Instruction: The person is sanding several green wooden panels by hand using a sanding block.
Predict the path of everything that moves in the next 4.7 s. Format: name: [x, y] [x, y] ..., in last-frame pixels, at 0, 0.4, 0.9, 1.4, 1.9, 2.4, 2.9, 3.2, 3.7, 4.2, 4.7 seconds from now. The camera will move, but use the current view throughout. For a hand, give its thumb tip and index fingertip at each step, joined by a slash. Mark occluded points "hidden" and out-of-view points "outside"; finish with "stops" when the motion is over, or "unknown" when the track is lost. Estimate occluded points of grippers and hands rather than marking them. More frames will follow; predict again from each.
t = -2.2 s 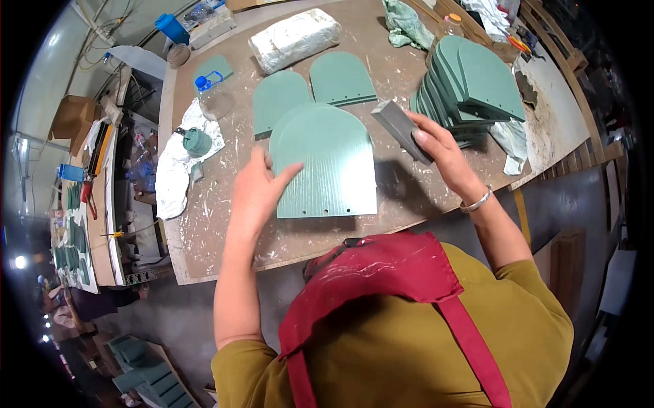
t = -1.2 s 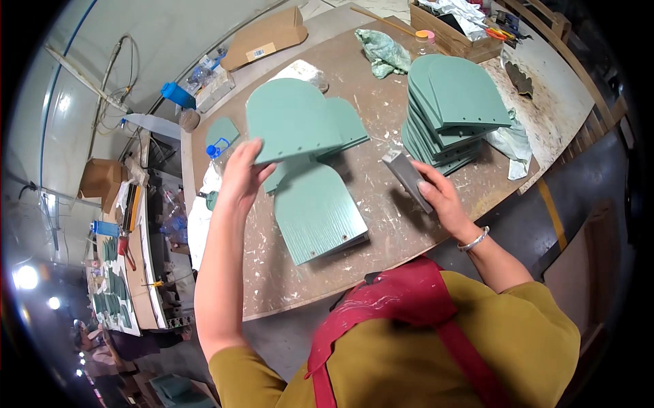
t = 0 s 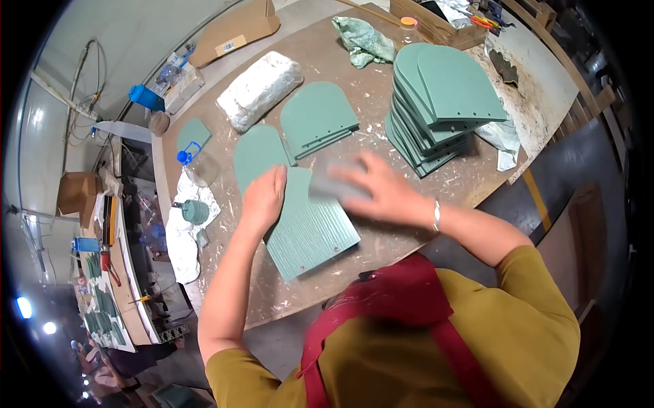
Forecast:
gray sanding block: [335, 181] [325, 124] [346, 170] [353, 131] [354, 133] [354, 132] [351, 137] [355, 152] [383, 159] [341, 199] [323, 135]
left hand: [283, 170]/[280, 175] [283, 138]/[299, 121] [301, 132]/[301, 122] [317, 143]/[310, 116] [317, 143]/[314, 115] [299, 133]/[300, 114] [291, 145]/[289, 134] [286, 158]/[282, 145] [297, 212]/[280, 183] [298, 180]/[290, 162] [291, 192]/[273, 162]
right hand: [347, 202]/[337, 171] [327, 141]/[326, 119] [352, 188]/[345, 164] [355, 149]/[361, 122] [355, 151]/[359, 123] [354, 152]/[357, 123] [356, 153]/[357, 124] [361, 167]/[361, 139] [387, 167]/[383, 142] [353, 225]/[335, 190] [327, 152]/[325, 124]

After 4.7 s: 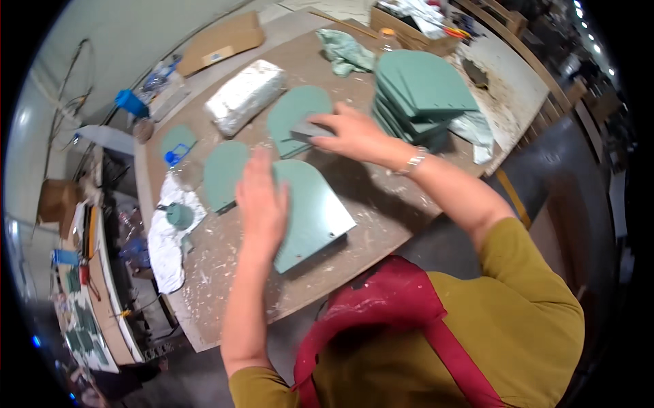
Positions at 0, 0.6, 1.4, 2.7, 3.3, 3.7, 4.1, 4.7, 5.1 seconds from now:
gray sanding block: [312, 130] [243, 189] [270, 127] [294, 159] [326, 149] [340, 178] [285, 141] [252, 239] [317, 139]
green arched wooden panel: [305, 213] [295, 217] [277, 208] [291, 208] [291, 207] [292, 208] [291, 208] [292, 222] [292, 212]
left hand: [282, 183]/[265, 154] [344, 230]/[344, 200] [286, 239]/[262, 221] [263, 196]/[250, 176] [323, 232]/[312, 205] [333, 247]/[326, 220] [331, 245]/[341, 224] [332, 245]/[344, 220] [267, 238]/[254, 247]
right hand: [316, 144]/[313, 121] [261, 199]/[241, 183] [283, 138]/[268, 117] [308, 176]/[293, 149] [335, 160]/[329, 137] [352, 200]/[341, 164] [295, 151]/[287, 128] [269, 238]/[250, 230] [326, 153]/[319, 126]

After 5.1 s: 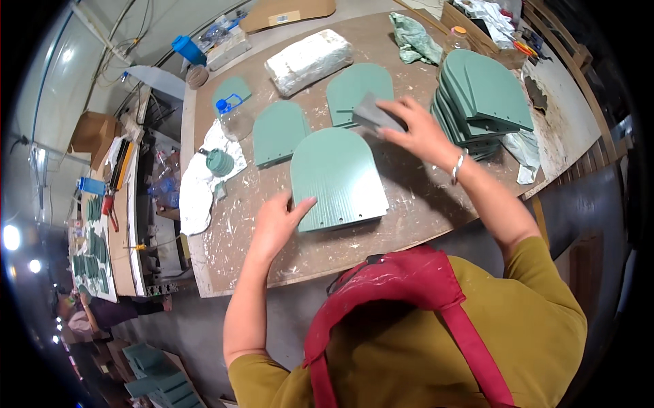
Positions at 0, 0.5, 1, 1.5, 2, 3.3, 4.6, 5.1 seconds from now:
gray sanding block: [377, 116] [422, 162] [425, 184] [395, 205] [360, 136] [326, 117] [347, 199] [400, 118]
green arched wooden panel: [336, 180] [321, 76] [363, 88] stops
green arched wooden panel: hidden [340, 179] [340, 179] [338, 183] [337, 181] [335, 181] [322, 168] [351, 159]
left hand: [305, 199]/[290, 205] [279, 84]/[286, 89] [329, 98]/[324, 93] [329, 136]/[324, 138] [385, 214]/[379, 177] [386, 211]/[377, 175] [296, 195]/[290, 181] [322, 203]/[332, 154]
right hand: [383, 131]/[382, 104] [426, 169]/[425, 147] [429, 207]/[431, 172] [398, 222]/[385, 187] [368, 145]/[362, 118] [334, 127]/[331, 115] [356, 213]/[347, 178] [426, 114]/[396, 113]

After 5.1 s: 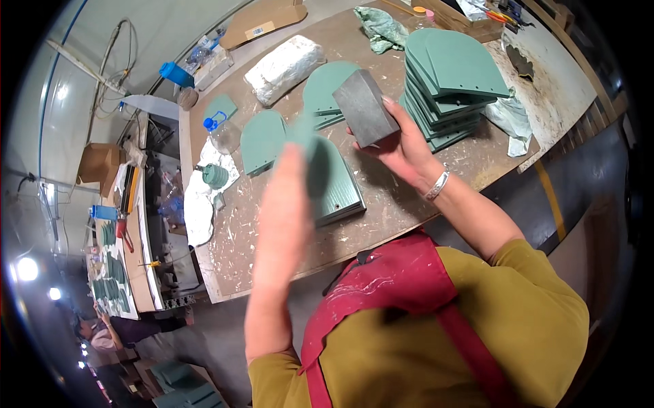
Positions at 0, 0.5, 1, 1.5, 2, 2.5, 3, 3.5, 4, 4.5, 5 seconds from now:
gray sanding block: [365, 108] [358, 142] [358, 163] [331, 123] [290, 128] [281, 209] [291, 100] [414, 133] [362, 193] [329, 126] [279, 174]
green arched wooden panel: [304, 153] [329, 172] [326, 171] [318, 174] [319, 174] [323, 174] [322, 175] [334, 83] [340, 83] stops
left hand: [294, 197]/[294, 151] [316, 154]/[306, 131] [315, 152]/[302, 131] [360, 218]/[351, 178] [364, 209]/[354, 174] [367, 210]/[354, 173] [348, 218]/[348, 180] [338, 86]/[337, 65] [313, 140]/[310, 138] [307, 128]/[308, 126] [368, 206]/[360, 174]
right hand: [388, 99]/[363, 103] [369, 167]/[360, 125] [367, 187]/[353, 156] [338, 137]/[336, 115] [295, 141]/[290, 123] [298, 214]/[276, 208] [298, 111]/[292, 88] [420, 142]/[417, 115] [370, 212]/[352, 182] [336, 139]/[333, 116] [292, 188]/[279, 171]

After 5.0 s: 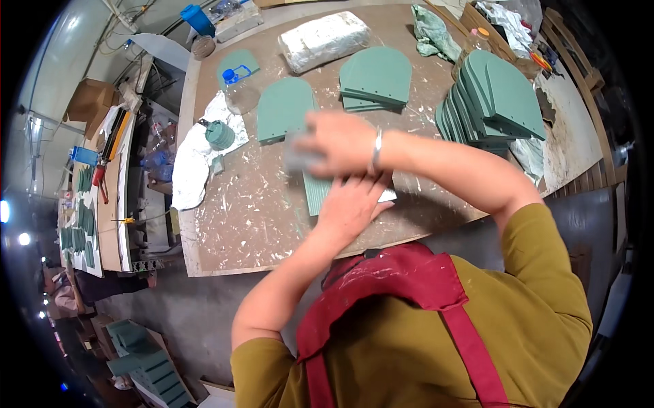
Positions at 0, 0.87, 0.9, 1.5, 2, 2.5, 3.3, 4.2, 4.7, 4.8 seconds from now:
gray sanding block: [301, 152] [326, 90] [315, 97] [299, 194] [288, 146] [350, 78] [404, 144] [383, 111] [304, 136] [307, 190]
green arched wooden panel: [345, 173] [345, 163] [343, 165] [348, 164] [344, 172] [344, 166] [354, 161] [347, 162] [354, 165] [349, 159]
left hand: [387, 206]/[386, 170] [389, 204]/[389, 167] [389, 204]/[388, 167] [390, 204]/[390, 166] [390, 205]/[378, 160] [378, 205]/[374, 168] [330, 149]/[319, 126] [392, 206]/[391, 168] [397, 204]/[400, 169] [391, 202]/[390, 168]
right hand: [314, 171]/[300, 149] [327, 115]/[317, 96] [324, 112]/[314, 93] [316, 196]/[300, 186] [303, 165]/[289, 150] [356, 86]/[346, 69] [411, 152]/[405, 128] [386, 123]/[386, 100] [316, 152]/[299, 134] [328, 197]/[305, 185]

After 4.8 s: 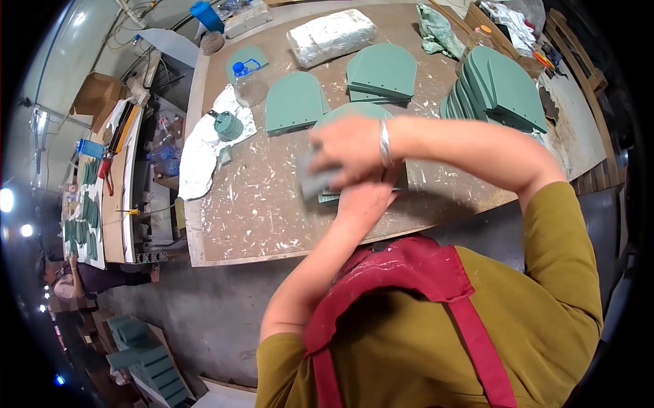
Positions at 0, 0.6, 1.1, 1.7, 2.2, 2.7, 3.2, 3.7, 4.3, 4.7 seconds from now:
gray sanding block: [316, 176] [468, 126] [451, 159] [398, 172] [340, 105] [317, 189] [306, 109] [400, 103] [376, 177] [443, 105]
green arched wooden panel: [358, 149] [377, 63] [387, 65] stops
green arched wooden panel: hidden [352, 162] [352, 162] [353, 160] [350, 160] [351, 150] [354, 159] [359, 156] [344, 146] [301, 123]
left hand: [398, 191]/[398, 157] [384, 71]/[399, 48] [366, 104]/[362, 78] [338, 124]/[333, 110] [393, 194]/[391, 157] [391, 196]/[390, 166] [399, 192]/[392, 154] [377, 189]/[365, 161] [358, 197]/[346, 173] [273, 155]/[273, 143]
right hand: [337, 184]/[315, 172] [473, 140]/[474, 116] [452, 181]/[456, 149] [400, 196]/[391, 161] [345, 116]/[346, 102] [335, 199]/[314, 187] [319, 134]/[308, 119] [410, 107]/[399, 92] [385, 192]/[376, 160] [471, 108]/[437, 98]

